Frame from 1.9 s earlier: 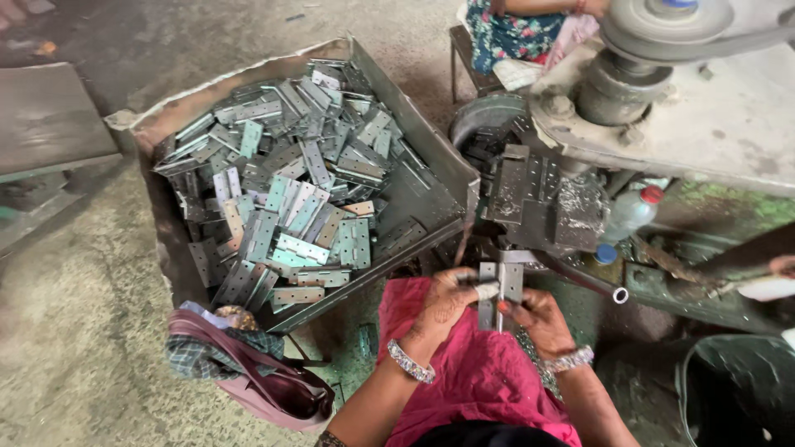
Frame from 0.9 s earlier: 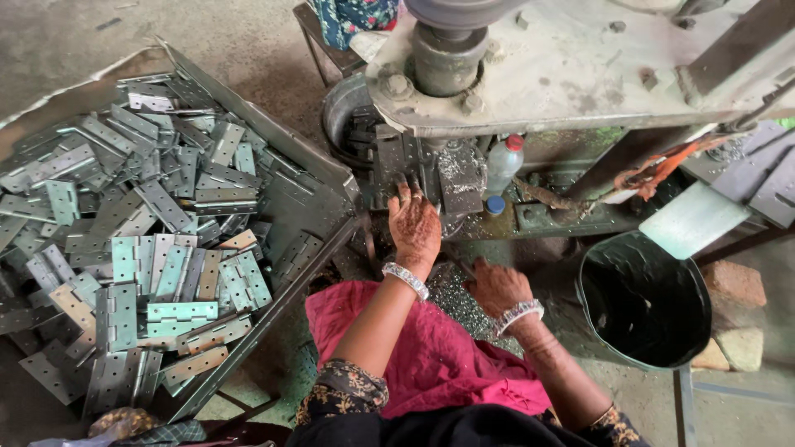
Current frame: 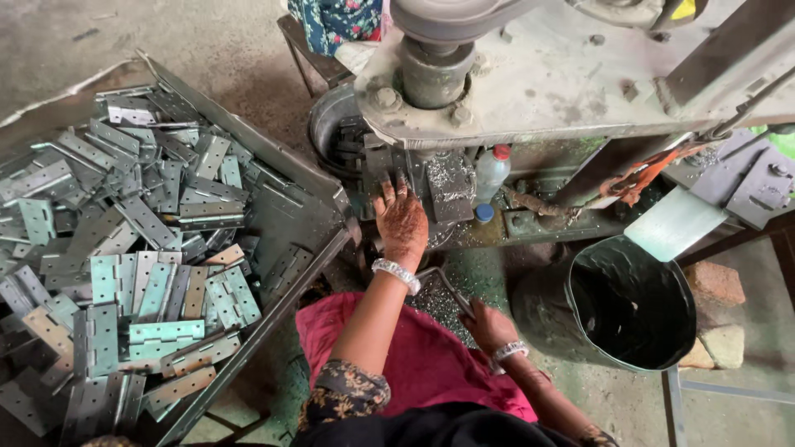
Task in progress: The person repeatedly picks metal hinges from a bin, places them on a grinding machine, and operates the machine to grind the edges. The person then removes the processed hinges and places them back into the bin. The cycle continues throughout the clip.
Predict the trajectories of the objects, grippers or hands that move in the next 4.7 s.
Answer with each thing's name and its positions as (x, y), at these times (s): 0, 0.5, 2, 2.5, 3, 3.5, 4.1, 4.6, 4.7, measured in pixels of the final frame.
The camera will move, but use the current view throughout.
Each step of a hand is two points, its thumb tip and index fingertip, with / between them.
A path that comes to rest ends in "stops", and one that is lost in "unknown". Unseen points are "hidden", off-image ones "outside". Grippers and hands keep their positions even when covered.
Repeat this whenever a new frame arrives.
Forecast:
metal machine lever handle: (462, 303) (461, 304) (459, 294) (461, 294) (462, 282) (461, 300) (456, 278) stops
steel hinge: (397, 184) (393, 180) (398, 203) (396, 199) (394, 181) (395, 168) hidden hidden hidden
steel hinge: (238, 296) (238, 296) (238, 296) (238, 296) (238, 296) (238, 296) (228, 300) (396, 189) (401, 193)
left hand: (415, 203)/(405, 189) (406, 197)/(404, 183) (418, 219)/(404, 206) (414, 216)/(404, 205) (414, 203)/(405, 192) (417, 195)/(406, 177) (245, 285)/(225, 279) (402, 207)/(397, 187) (417, 211)/(407, 192)
right hand: (457, 309)/(473, 304) (454, 314)/(467, 307) (457, 308)/(474, 303) (452, 302)/(469, 295) (453, 303)/(471, 298) (458, 306)/(473, 302) (465, 271)/(473, 250) (453, 286)/(469, 264) (449, 290)/(466, 268)

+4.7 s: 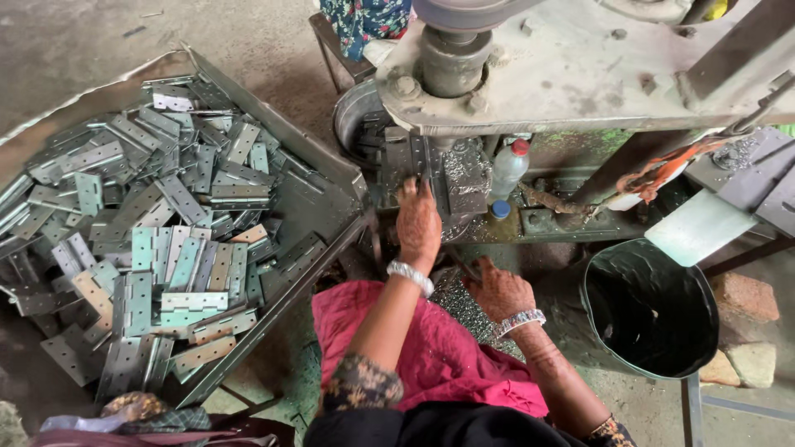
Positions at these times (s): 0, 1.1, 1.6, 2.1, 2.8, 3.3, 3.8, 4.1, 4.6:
metal machine lever handle: (473, 273) (476, 288) (476, 289) (473, 291) (476, 262) (474, 260) (474, 293) stops
steel hinge: (420, 184) (418, 184) (416, 175) (415, 165) (424, 200) (422, 213) (418, 195) (420, 190) (412, 173)
left hand: (435, 204)/(427, 185) (434, 205)/(428, 188) (432, 191)/(426, 172) (431, 187)/(426, 174) (432, 211)/(426, 192) (431, 227)/(429, 198) (441, 210)/(425, 197) (439, 201)/(427, 184) (433, 195)/(424, 181)
right hand: (463, 283)/(481, 264) (471, 302)/(487, 300) (468, 300)/(484, 301) (469, 294)/(482, 291) (471, 258)/(482, 252) (469, 262)/(482, 247) (469, 299)/(484, 299) (469, 300)/(485, 298) (468, 306)/(486, 302)

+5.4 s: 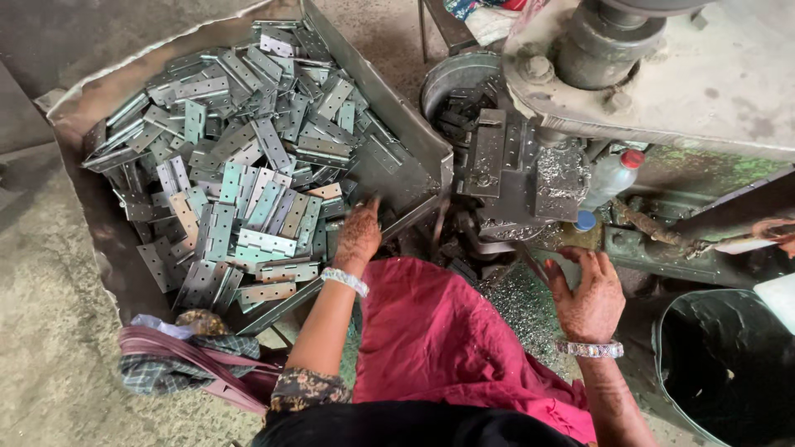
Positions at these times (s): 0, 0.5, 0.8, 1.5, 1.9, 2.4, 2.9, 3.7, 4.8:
metal machine lever handle: (537, 267) (540, 258) (556, 242) (540, 283) (529, 306) (531, 303) (532, 300) (529, 298) (539, 280)
steel hinge: (376, 219) (380, 202) (440, 224) (517, 204) (505, 183) (506, 178) (503, 162) (500, 144) (505, 176)
left hand: (381, 218)/(382, 188) (392, 206)/(386, 191) (439, 222)/(421, 201) (527, 241)/(515, 211) (520, 209)/(505, 188) (519, 200)/(510, 181) (513, 195)/(511, 174) (512, 176)/(508, 159) (526, 207)/(506, 185)
right hand: (551, 268)/(564, 257) (529, 262)/(543, 248) (470, 256)/(479, 236) (534, 296)/(556, 279) (523, 310)/(540, 313) (526, 307)/(542, 312) (521, 310)/(540, 305) (520, 308)/(537, 304) (524, 296)/(551, 290)

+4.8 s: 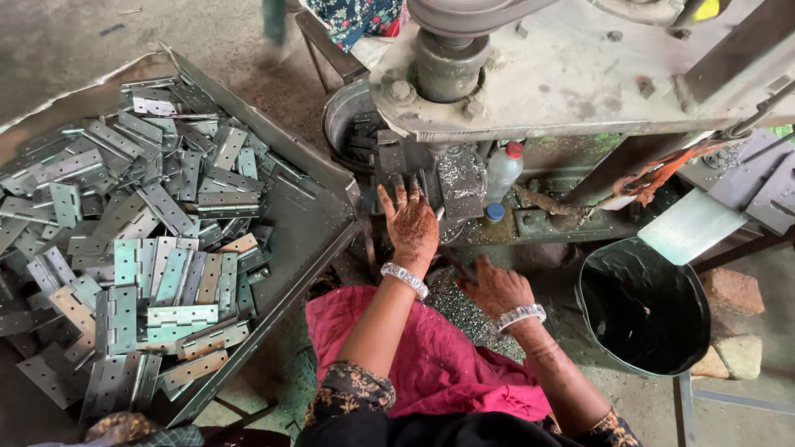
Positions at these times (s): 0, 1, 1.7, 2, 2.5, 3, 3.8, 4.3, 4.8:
metal machine lever handle: (470, 274) (470, 295) (470, 281) (463, 269) (476, 245) (476, 250) (473, 298) (471, 294) (475, 284)
steel hinge: (409, 189) (406, 178) (340, 228) hidden hidden hidden hidden hidden hidden
steel hinge: hidden hidden hidden (241, 246) (413, 263) (426, 213) (413, 197) (410, 190) (406, 169)
left hand: (439, 211)/(417, 195) (429, 198)/(416, 181) (336, 236)/(330, 235) (256, 242)/(251, 238) (402, 263)/(407, 246) (431, 234)/(439, 206) (440, 214)/(424, 203) (428, 210)/(420, 192) (426, 198)/(419, 179)
right hand: (460, 293)/(482, 281) (467, 302)/(484, 297) (475, 280)/(488, 261) (473, 259)/(482, 244) (450, 258)/(437, 250) (464, 254)/(478, 240) (469, 304)/(485, 306) (467, 302)/(483, 301) (469, 303)/(486, 299)

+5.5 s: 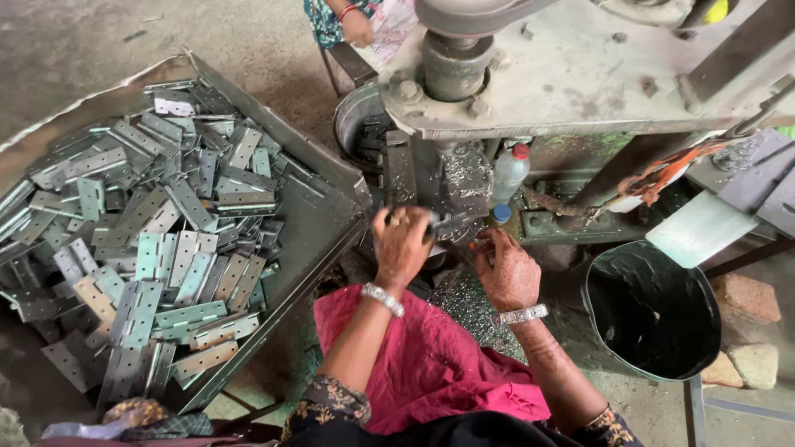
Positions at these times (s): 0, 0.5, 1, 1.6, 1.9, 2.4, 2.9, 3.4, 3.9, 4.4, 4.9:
metal machine lever handle: (479, 251) (475, 262) (477, 291) (480, 280) (479, 291) (482, 282) (480, 279) (470, 266) (485, 272) (478, 243) (477, 269)
steel hinge: (415, 220) (417, 211) (417, 201) (420, 186) (418, 183) (417, 168) hidden hidden hidden hidden hidden
steel hinge: hidden hidden hidden hidden hidden hidden hidden (227, 233) (387, 249) (427, 217) (419, 207)
left hand: (433, 229)/(430, 217) (433, 232)/(424, 218) (442, 209)/(424, 192) (443, 204)/(428, 191) (439, 204)/(428, 196) (438, 195)/(428, 180) (308, 232)/(295, 219) (245, 237)/(239, 227) (375, 243)/(369, 235) (432, 233)/(441, 213) (447, 217)/(428, 202)
right hand: (478, 251)/(487, 236) (468, 263)/(485, 241) (475, 302)/(491, 302) (470, 298)/(490, 296) (470, 300)/(487, 296) (474, 300)/(490, 296) (488, 272)/(503, 253) (480, 259)/(489, 242) (420, 268)/(420, 249) (475, 243)/(478, 225) (480, 282)/(491, 269)

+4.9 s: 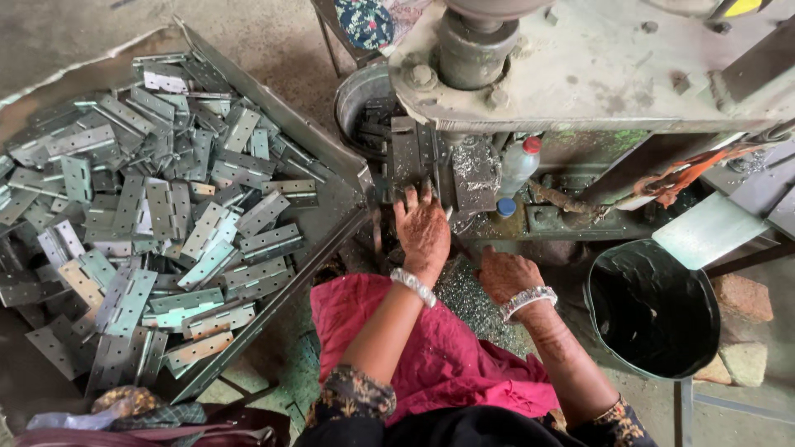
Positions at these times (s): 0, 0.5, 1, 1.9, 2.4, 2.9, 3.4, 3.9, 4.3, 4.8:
metal machine lever handle: (477, 261) (480, 274) (478, 290) (468, 254) (479, 259) (477, 290) (477, 288) (478, 285) (481, 286) (476, 264)
steel hinge: (421, 196) (421, 177) (420, 165) (434, 212) (420, 205) (425, 182) (421, 178) (416, 161) (404, 171) hidden
steel hinge: (262, 214) (262, 214) (262, 214) (262, 214) (262, 214) (262, 214) (262, 214) (262, 214) (262, 214) (280, 207)
left hand: (450, 208)/(431, 191) (444, 196)/(433, 181) (439, 185)/(429, 165) (440, 219)/(438, 204) (442, 225)/(430, 201) (451, 202)/(434, 187) (442, 196)/(430, 180) (435, 189)/(428, 169) (432, 189)/(425, 174) (271, 214)/(254, 202)
right hand: (480, 275)/(492, 262) (472, 292)/(492, 288) (474, 293)/(490, 292) (480, 247)/(488, 231) (469, 264)/(487, 249) (473, 294)/(488, 290) (475, 294)/(491, 293) (470, 300)/(482, 296) (472, 299)/(487, 294) (482, 255)/(490, 241)

